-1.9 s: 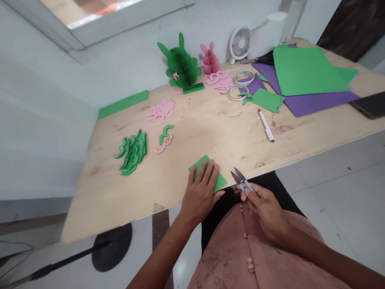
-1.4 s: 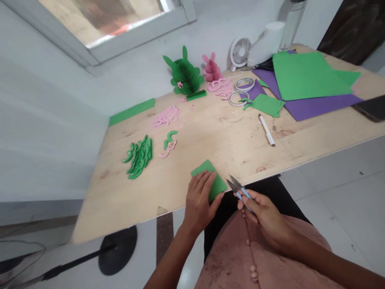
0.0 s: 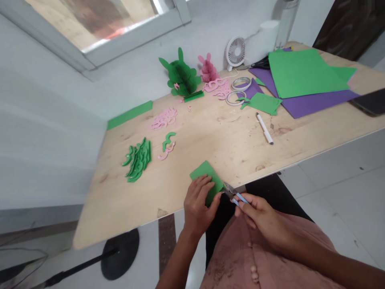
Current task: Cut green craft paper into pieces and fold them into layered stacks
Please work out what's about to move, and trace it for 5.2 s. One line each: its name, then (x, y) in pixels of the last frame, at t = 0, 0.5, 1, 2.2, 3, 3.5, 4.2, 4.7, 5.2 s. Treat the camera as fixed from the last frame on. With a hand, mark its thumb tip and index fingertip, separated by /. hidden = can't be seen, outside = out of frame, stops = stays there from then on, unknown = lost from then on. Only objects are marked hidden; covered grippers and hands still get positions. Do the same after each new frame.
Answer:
blue-handled thread snips: (235, 196) (234, 195) (232, 195) (233, 198) (229, 193) (229, 193) (235, 190) (238, 189) (232, 196)
left hand: (217, 193)/(216, 186) (213, 191)/(216, 192) (212, 191)/(214, 192) (217, 187)/(212, 167) (215, 186)/(210, 166) (216, 186)/(209, 166) (216, 186)/(210, 166) (220, 195)/(214, 176) (210, 191)/(211, 192)
right hand: (235, 199)/(236, 212) (236, 198)/(236, 212) (234, 200)/(233, 211) (230, 198)/(226, 204) (222, 196)/(221, 205) (222, 195)/(222, 205) (233, 193)/(231, 204) (234, 194)/(231, 202) (229, 204)/(227, 214)

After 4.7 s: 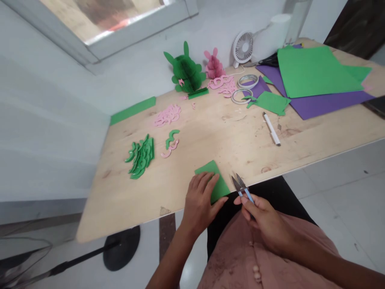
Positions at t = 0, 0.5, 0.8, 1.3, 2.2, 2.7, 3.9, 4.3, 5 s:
blue-handled thread snips: (243, 190) (237, 198) (236, 201) (236, 201) (235, 200) (237, 204) stops
left hand: (225, 196)/(219, 176) (215, 192)/(216, 192) (213, 193)/(215, 195) (212, 192)/(213, 193) stops
right hand: (240, 196)/(235, 203) (234, 206)/(231, 216) (234, 206)/(229, 215) (234, 206)/(230, 215) (235, 209)/(230, 217) (236, 212)/(232, 221) (236, 217)/(233, 227) (235, 217)/(234, 227) (236, 212)/(231, 220)

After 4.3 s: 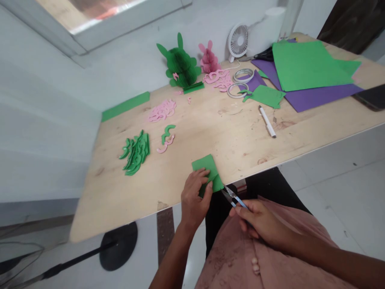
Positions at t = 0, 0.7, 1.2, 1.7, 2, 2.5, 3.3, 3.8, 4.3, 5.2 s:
blue-handled thread snips: (235, 199) (234, 196) (232, 193) (234, 193) (230, 191) (229, 189) (227, 186) stops
left hand: (210, 184)/(210, 184) (210, 184)/(211, 185) (217, 190)/(214, 186) (207, 185)/(208, 185) (206, 183)/(207, 185) (209, 186)/(210, 187) (212, 175)/(208, 156) stops
right hand: (233, 208)/(231, 217) (233, 203)/(228, 211) (231, 200)/(227, 209) (233, 199)/(229, 208) (230, 199)/(225, 208) (227, 193)/(222, 201) (223, 192)/(220, 198) (228, 177)/(221, 199) (229, 180)/(221, 199) (228, 182)/(220, 197)

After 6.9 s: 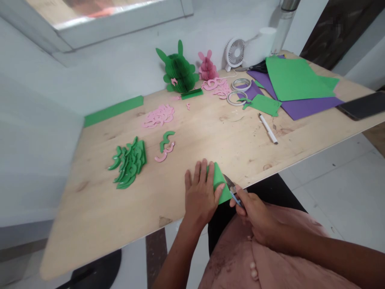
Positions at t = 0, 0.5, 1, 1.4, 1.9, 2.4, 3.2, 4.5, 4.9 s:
left hand: (221, 184)/(214, 164) (220, 184)/(213, 164) (221, 185)/(219, 166) (227, 187)/(222, 167) (227, 188)/(222, 168) (226, 188)/(222, 168) (225, 191)/(222, 170) stops

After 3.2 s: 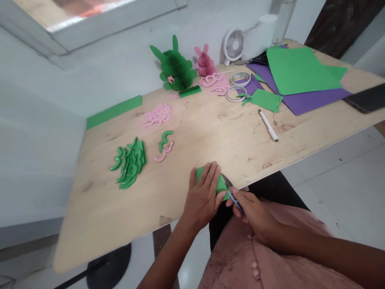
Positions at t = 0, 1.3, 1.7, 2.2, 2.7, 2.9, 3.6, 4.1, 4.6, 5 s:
small folded green paper: (213, 184) (212, 183) (212, 183) (215, 192) (216, 191) (216, 192) (216, 192) (217, 193) (217, 194) (218, 200)
left hand: (223, 191)/(220, 170) (223, 191)/(219, 169) (224, 191)/(219, 170) (228, 200)/(222, 176) (226, 198)/(220, 176) unknown
right hand: (232, 187)/(229, 206) (231, 187)/(230, 207) (232, 186)/(231, 206) (235, 194)/(233, 215) (236, 193)/(233, 213) (235, 192)/(234, 213) (236, 191)/(235, 211) (236, 189)/(235, 208) (235, 187)/(234, 207) (239, 194)/(237, 213)

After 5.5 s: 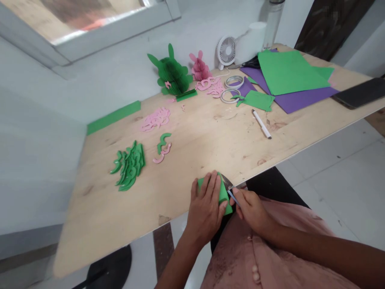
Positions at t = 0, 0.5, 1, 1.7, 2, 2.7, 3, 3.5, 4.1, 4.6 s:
small folded green paper: (215, 195) (215, 194) (214, 193) (215, 192) (216, 193) (215, 192) (215, 192) (217, 194) (216, 191) (212, 181)
blue-handled thread snips: (230, 191) (230, 191) (229, 190) (229, 189) (229, 189) (228, 185) (229, 185) (236, 181) (241, 184) (243, 181)
left hand: (225, 201)/(222, 178) (223, 201)/(220, 178) (226, 199)/(221, 177) (227, 198)/(223, 177) (227, 199)/(223, 177) (226, 198)/(222, 177) (227, 199)/(223, 177) (227, 199)/(224, 177) (227, 195)/(221, 173) (226, 197)/(215, 172)
right hand: (233, 187)/(231, 206) (231, 186)/(230, 204) (230, 185)/(230, 205) (231, 185)/(233, 206) (232, 184)/(232, 204) (232, 183)/(231, 203) (232, 183)/(231, 202) (238, 179)/(234, 197) (245, 181)/(239, 198) (246, 179)/(241, 193)

